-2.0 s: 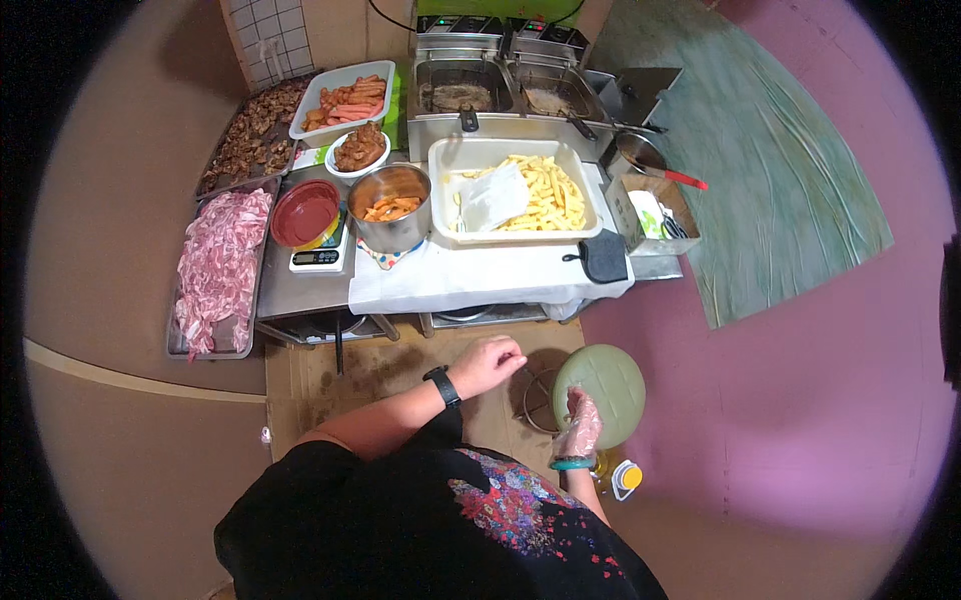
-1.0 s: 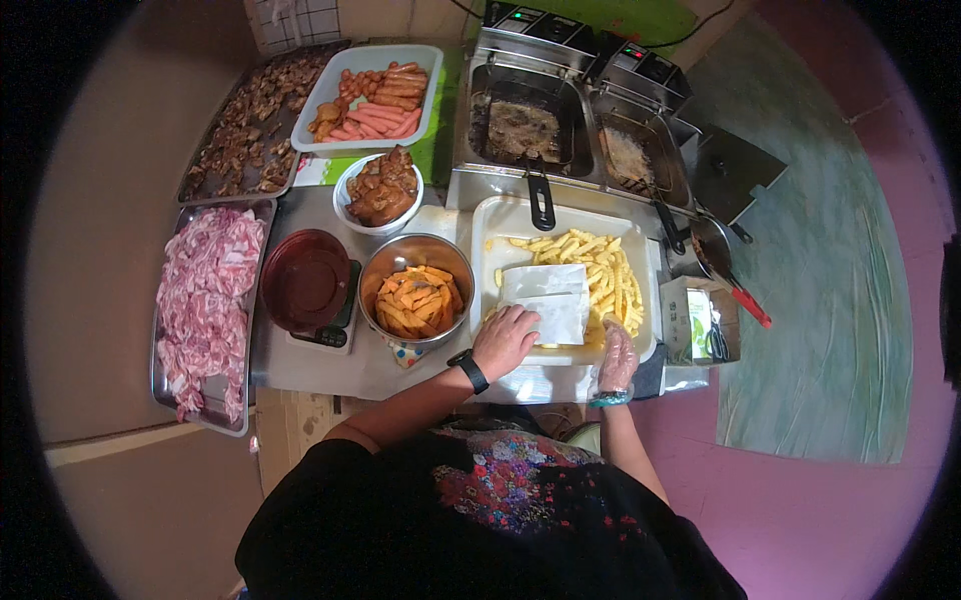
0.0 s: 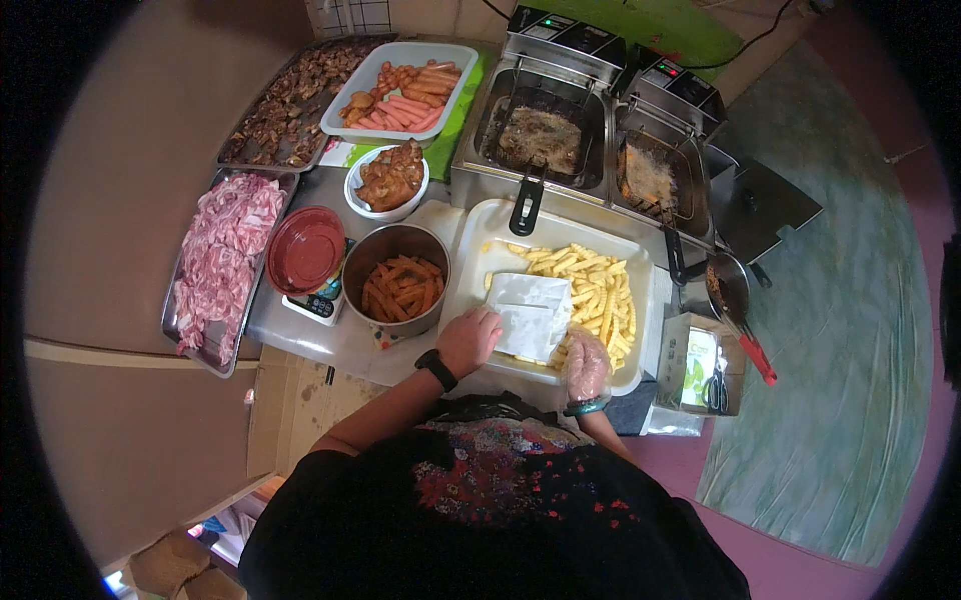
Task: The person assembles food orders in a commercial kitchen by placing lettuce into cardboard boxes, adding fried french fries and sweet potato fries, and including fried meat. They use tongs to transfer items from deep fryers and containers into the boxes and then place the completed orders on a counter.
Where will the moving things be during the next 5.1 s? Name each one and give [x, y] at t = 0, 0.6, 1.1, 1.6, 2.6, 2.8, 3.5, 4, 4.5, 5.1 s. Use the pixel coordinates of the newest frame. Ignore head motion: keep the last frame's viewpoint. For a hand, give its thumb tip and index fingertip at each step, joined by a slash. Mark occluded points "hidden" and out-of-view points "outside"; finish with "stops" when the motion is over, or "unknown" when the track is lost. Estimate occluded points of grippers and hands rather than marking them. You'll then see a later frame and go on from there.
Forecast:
left hand: [498, 333]/[495, 324] [499, 332]/[495, 324] [500, 330]/[495, 322] [495, 329]/[492, 321] [493, 330]/[489, 325] [496, 331]/[492, 326] [510, 326]/[502, 321] [252, 488]/[246, 485] [218, 598]/outside outside
right hand: [580, 346]/[576, 335] [579, 345]/[575, 334] [579, 345]/[575, 334] [576, 348]/[572, 336] [599, 305]/[595, 292] [575, 235]/[562, 231] [579, 221]/[566, 218] [563, 189]/[550, 189] [475, 216]/[468, 221] [414, 224]/[412, 235]

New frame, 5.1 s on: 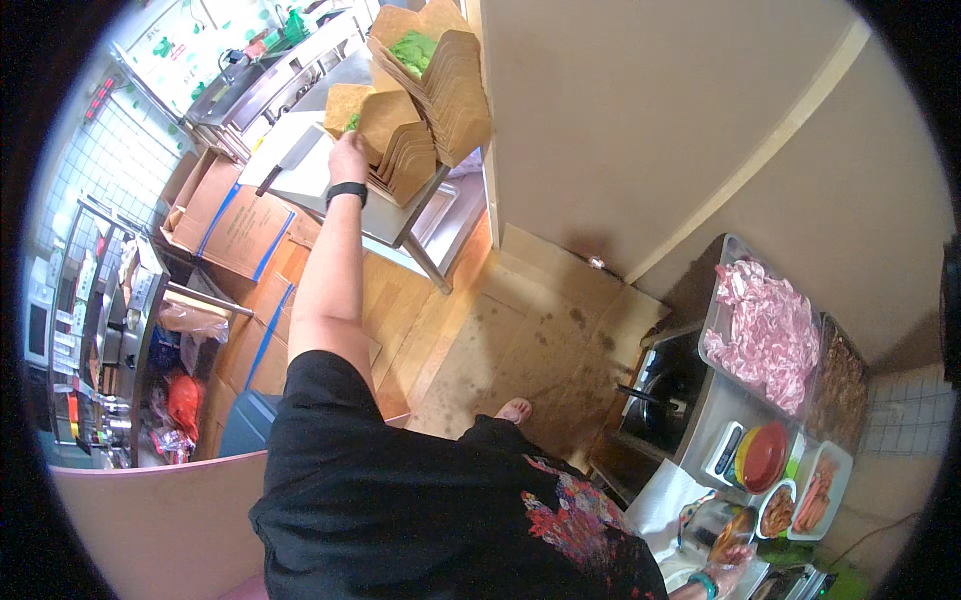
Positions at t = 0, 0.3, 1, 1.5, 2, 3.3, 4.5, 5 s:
brown cardboard takeout box with lettuce: [365, 120] [389, 90] [732, 547] [742, 560] [747, 519] [738, 543] [738, 574] [739, 571]
left hand: [358, 135]/[356, 135] [358, 158]/[357, 150] [684, 558]/[704, 562] [725, 555]/[731, 542] [730, 515]/[732, 513] [719, 532]/[725, 527] [722, 559]/[742, 543] [725, 558]/[741, 538]
right hand: [753, 551]/[747, 547] [754, 529]/[751, 522] [707, 579]/[719, 560] outside/[729, 594] outside/[729, 598] outside stops

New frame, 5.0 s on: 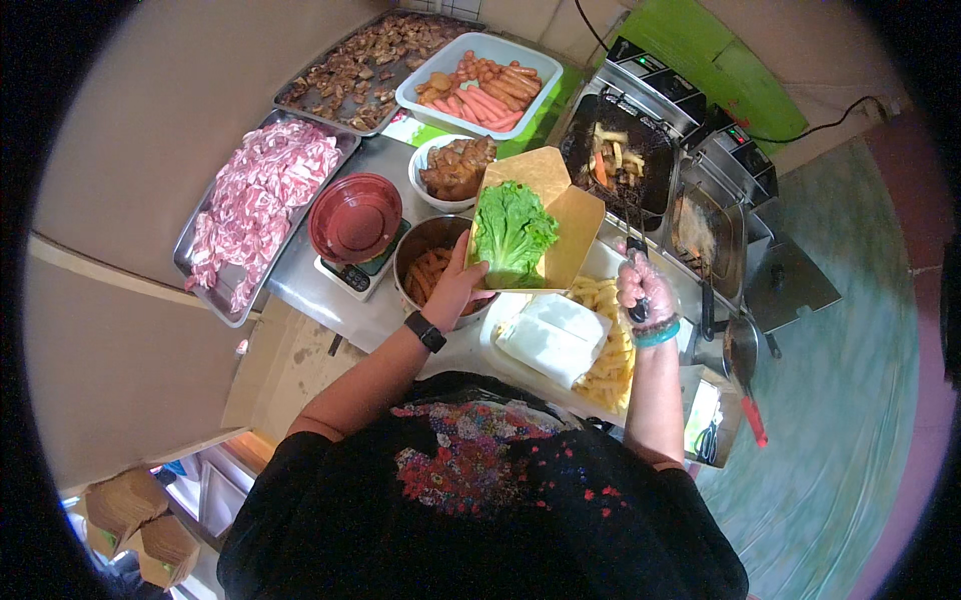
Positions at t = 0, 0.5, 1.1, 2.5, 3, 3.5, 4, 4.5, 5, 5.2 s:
brown cardboard takeout box with lettuce: [529, 228] [535, 226] [526, 223] [491, 216] [471, 194] [464, 186] [472, 187] stops
brass-rimmed wire fryer basket with black handle: [700, 232] [700, 232] [700, 232] [716, 228] [716, 222] [717, 226] [721, 229] [710, 224] [741, 215] [738, 219]
white paper bag: [553, 336] [553, 336] [553, 336] [553, 336] [553, 336] [553, 336] [553, 336] [566, 342] [625, 321] [640, 317]
left hand: [486, 267]/[472, 233] [489, 269]/[472, 233] [481, 274]/[471, 237] [447, 285]/[448, 265] [431, 239]/[435, 222] [424, 213]/[431, 212] [407, 237]/[394, 221] [559, 340]/[566, 332] [606, 317]/[606, 311] [623, 315]/[625, 307]
right hand: [639, 256]/[620, 252] [623, 268]/[608, 260] [611, 234]/[595, 231] [681, 310]/[678, 305] [683, 311]/[681, 304] [685, 311]/[683, 303] [682, 310]/[678, 305] [682, 308]/[677, 309] [719, 304]/[711, 293] [718, 312]/[709, 300]

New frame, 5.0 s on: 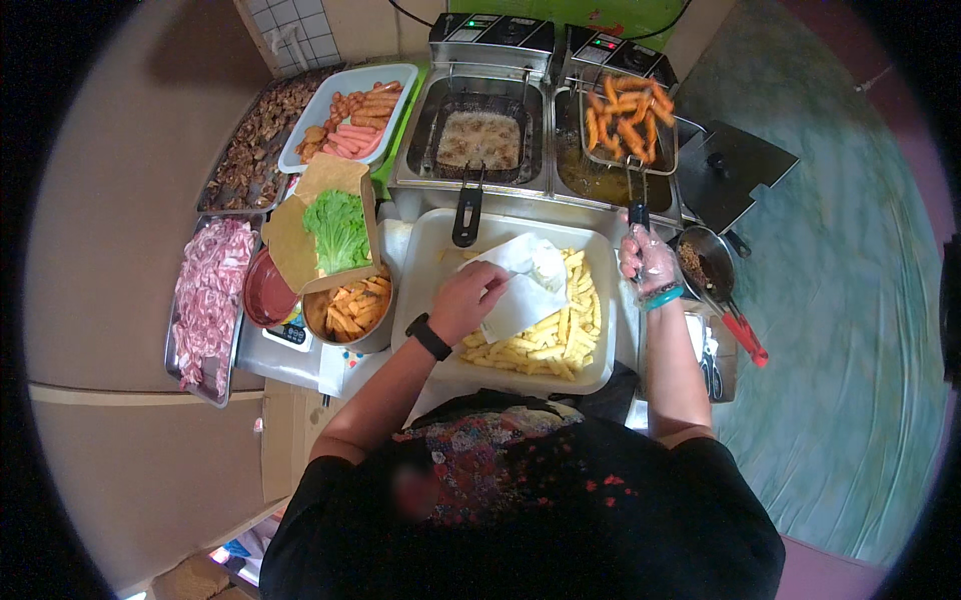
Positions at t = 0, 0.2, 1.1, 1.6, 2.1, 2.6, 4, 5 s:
brass-rimmed wire fryer basket with black handle: [628, 120] [626, 125] [614, 149] [626, 139] [616, 144] [617, 143] [626, 133] [630, 136]
white paper bag: [521, 285] [534, 276] [552, 270] [552, 275] [548, 284] [541, 300] [562, 243] [560, 241]
left hand: [500, 289]/[498, 283] [515, 280]/[514, 271] [535, 264]/[555, 242] [538, 264]/[543, 249] [536, 269]/[543, 254] [528, 280]/[535, 272] [541, 251]/[546, 245] [540, 251]/[546, 244]
right hand: [639, 225]/[627, 217] [641, 233]/[628, 225] [632, 255]/[619, 249] [625, 268]/[614, 258] [613, 276]/[606, 264] [610, 277]/[602, 267] [641, 268]/[629, 259] [639, 271]/[628, 261]

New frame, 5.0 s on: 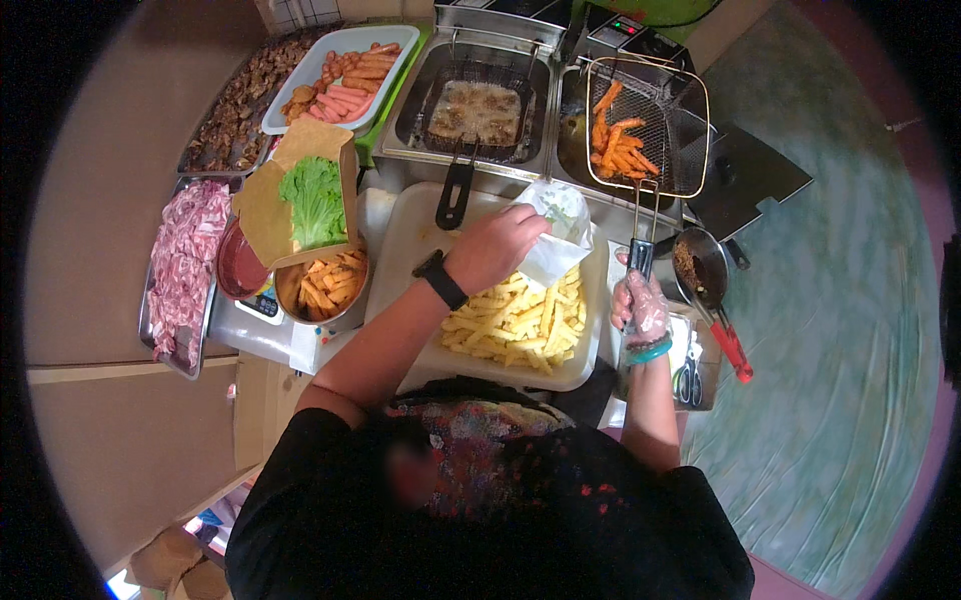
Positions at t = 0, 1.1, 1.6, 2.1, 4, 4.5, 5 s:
brass-rimmed wire fryer basket with black handle: [644, 127] [667, 124] [628, 155] [621, 158] [598, 160] [591, 154] [603, 163]
white paper bag: [556, 231] [551, 229] [551, 241] [549, 240] [538, 254] [528, 250] [522, 243]
left hand: [532, 240]/[540, 233] [527, 239]/[535, 233] [528, 245]/[527, 236] [538, 243]/[524, 219] [530, 238]/[528, 236] [527, 266]/[530, 258] [530, 280]/[531, 273]
right hand: [635, 270]/[624, 258] [640, 317]/[629, 301] [606, 338]/[608, 319] stops

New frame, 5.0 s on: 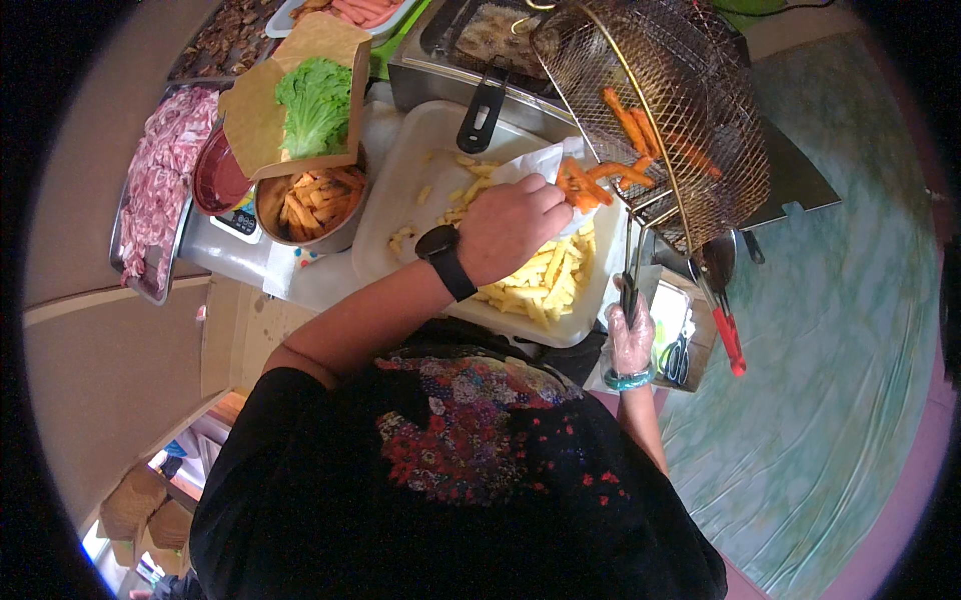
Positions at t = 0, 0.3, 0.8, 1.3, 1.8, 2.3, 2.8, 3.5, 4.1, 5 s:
brass-rimmed wire fryer basket with black handle: [653, 120] [640, 117] [582, 122] [514, 123] [695, 65] [655, 73] [628, 69] stops
white paper bag: [553, 183] [554, 188] [543, 172] [531, 168] [521, 174] [433, 218] [417, 239] [409, 243] [404, 255] [422, 256]
small bunch of sweet potato fries: hidden hidden hidden [463, 162] [463, 162] [463, 162] [463, 162] [478, 217] [432, 241] hidden
left hand: [554, 225]/[556, 218] [537, 227]/[547, 215] [525, 227]/[536, 215] [525, 223]/[543, 203] [522, 225]/[537, 211] [439, 260]/[452, 243] [420, 290]/[437, 268] [419, 289]/[427, 271] [415, 300]/[430, 275] [428, 290]/[402, 213]
right hand: [616, 308]/[622, 283] [605, 312]/[616, 285] [588, 311]/[601, 285] [586, 317]/[596, 289] [665, 267]/[656, 238] [754, 156]/[720, 124] [492, 177]/[489, 165] [502, 222]/[493, 199] [448, 245]/[427, 233] [459, 301]/[425, 268]

